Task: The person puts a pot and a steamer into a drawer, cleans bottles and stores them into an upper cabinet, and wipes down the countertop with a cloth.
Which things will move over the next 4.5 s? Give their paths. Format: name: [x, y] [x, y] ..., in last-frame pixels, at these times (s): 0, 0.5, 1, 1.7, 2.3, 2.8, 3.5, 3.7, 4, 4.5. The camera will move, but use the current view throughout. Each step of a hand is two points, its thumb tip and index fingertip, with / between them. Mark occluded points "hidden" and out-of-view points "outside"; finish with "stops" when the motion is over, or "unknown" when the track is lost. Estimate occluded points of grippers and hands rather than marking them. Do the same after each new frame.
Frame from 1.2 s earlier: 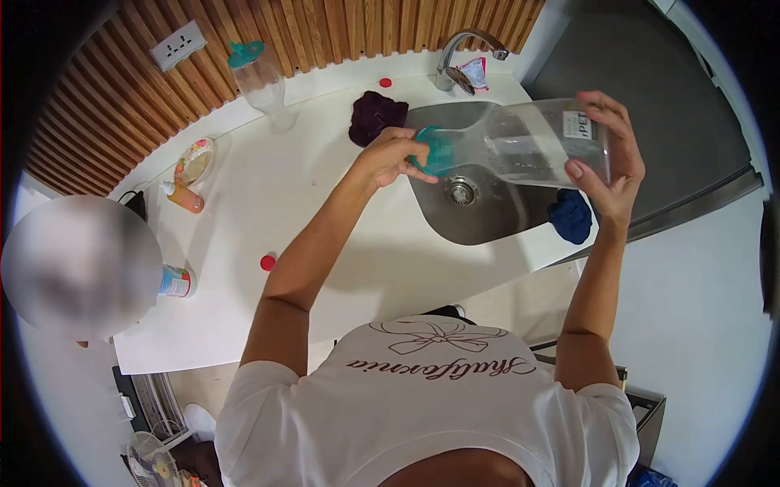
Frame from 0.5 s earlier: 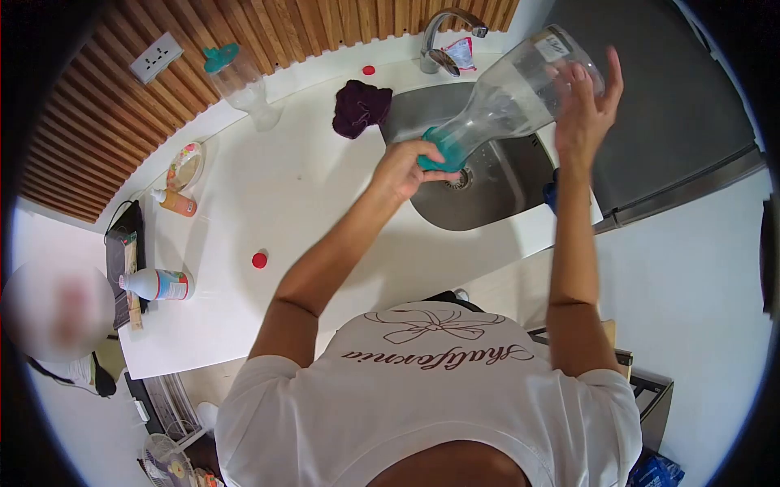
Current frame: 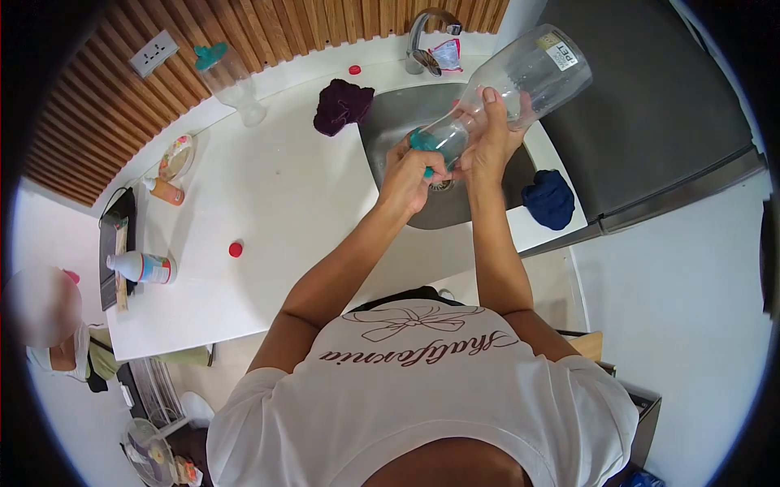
clear plastic carafe: [512, 91] [546, 120] [497, 85] [289, 53] [270, 60] stops
teal round lid: [425, 152] [472, 151] [430, 162] [312, 161] [243, 25] [267, 27] stops
dark purple cloth: [342, 106] [342, 106] [342, 106] [342, 106] [342, 106] [342, 106] [361, 113] [321, 160] [293, 266] [363, 121]
left hand: [445, 164]/[442, 134] [483, 168]/[480, 134] [421, 173]/[429, 157] [314, 166]/[311, 164] [236, 34]/[229, 25] [257, 37]/[259, 32] [258, 105]/[257, 88] [229, 218]/[221, 209] [208, 257]/[200, 254] [226, 236]/[221, 229]
right hand: [488, 92]/[524, 94] [548, 104]/[539, 106] [472, 121]/[496, 87] [278, 87]/[299, 48] [264, 91]/[285, 54] [275, 96]/[292, 53] [361, 107]/[353, 96] [324, 160]/[313, 148] [298, 292]/[282, 289] [356, 129]/[358, 114]

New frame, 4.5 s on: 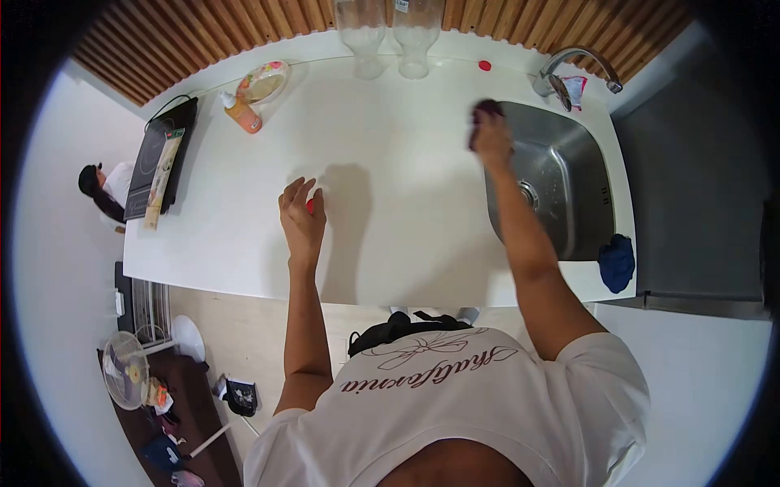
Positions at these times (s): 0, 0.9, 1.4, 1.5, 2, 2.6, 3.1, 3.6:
dark purple cloth: [486, 123] [457, 98] [501, 86] [515, 91] [620, 145] [595, 116] [563, 102] [560, 99]
red bottle cap: [484, 66] [490, 67] [498, 53] [494, 62] [500, 75] [500, 75] hidden hidden
chrome curved faucet: [579, 54] [579, 54] [579, 54] [579, 54] [591, 69] [590, 56] stops
pink-edged white sachet: [573, 90] [573, 90] [573, 90] [573, 90] [573, 90] [599, 93] [603, 82] [604, 84]
left hand: [317, 191]/[311, 181] [492, 70]/[488, 62] [503, 54]/[496, 49] [498, 64]/[493, 59] [589, 130]/[593, 124] [608, 74]/[604, 71] [614, 66]/[606, 61] [613, 66]/[605, 57]
right hand: [477, 127]/[483, 113] [445, 96]/[440, 78] [471, 74]/[484, 59] [495, 83]/[506, 74] [614, 139]/[619, 135] [585, 105]/[588, 98] [556, 96]/[551, 90] [548, 98]/[544, 87]

